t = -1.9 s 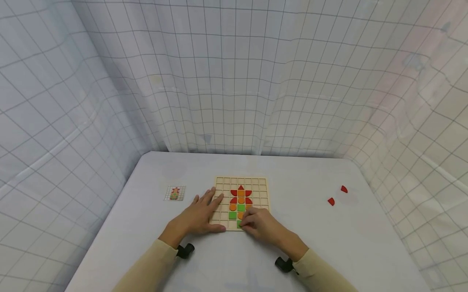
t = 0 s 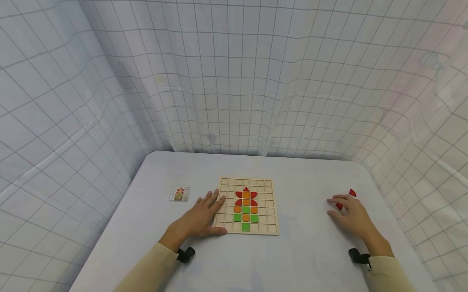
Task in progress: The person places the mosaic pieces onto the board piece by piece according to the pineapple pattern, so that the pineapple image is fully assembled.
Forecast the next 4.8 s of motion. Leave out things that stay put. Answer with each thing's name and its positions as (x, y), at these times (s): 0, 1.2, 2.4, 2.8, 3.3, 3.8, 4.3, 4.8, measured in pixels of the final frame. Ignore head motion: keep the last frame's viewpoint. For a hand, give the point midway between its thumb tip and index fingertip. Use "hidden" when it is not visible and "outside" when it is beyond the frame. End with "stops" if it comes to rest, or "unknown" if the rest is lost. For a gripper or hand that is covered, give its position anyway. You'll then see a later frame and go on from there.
red quarter-circle mosaic piece: (339, 206) (329, 207) (307, 208) (299, 210) (289, 213) (278, 217) (269, 221) (261, 226)
right hand: (320, 208) (316, 209) (296, 210) (288, 211) (278, 214) (267, 219) (258, 223) (250, 229)

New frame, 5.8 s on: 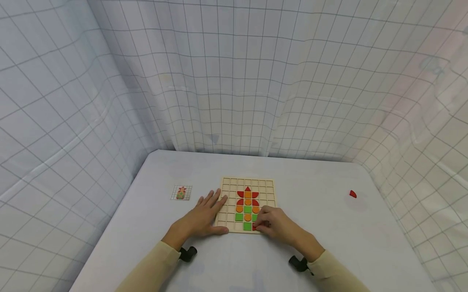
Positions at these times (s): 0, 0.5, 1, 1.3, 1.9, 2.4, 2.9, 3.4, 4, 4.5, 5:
red quarter-circle mosaic piece: (353, 194) (353, 194) (353, 194) (353, 194) (353, 194) (350, 196) (346, 198) (341, 198) (333, 197) (322, 198) (309, 198)
right hand: (247, 229) (248, 228) (265, 215) (283, 205) (316, 195) (335, 194) (331, 197) (327, 198) (320, 198) (309, 199) (296, 199)

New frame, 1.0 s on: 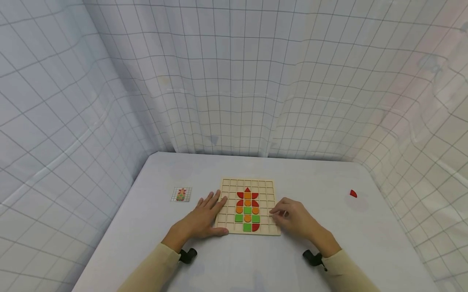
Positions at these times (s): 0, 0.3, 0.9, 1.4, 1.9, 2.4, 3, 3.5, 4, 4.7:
red quarter-circle mosaic piece: (353, 193) (353, 193) (353, 193) (350, 195) (346, 198) (341, 198) (333, 197) (322, 198) (308, 198) (291, 202)
right hand: (265, 216) (283, 205) (316, 195) (335, 194) (331, 197) (327, 198) (320, 198) (309, 200) (296, 200) (279, 204)

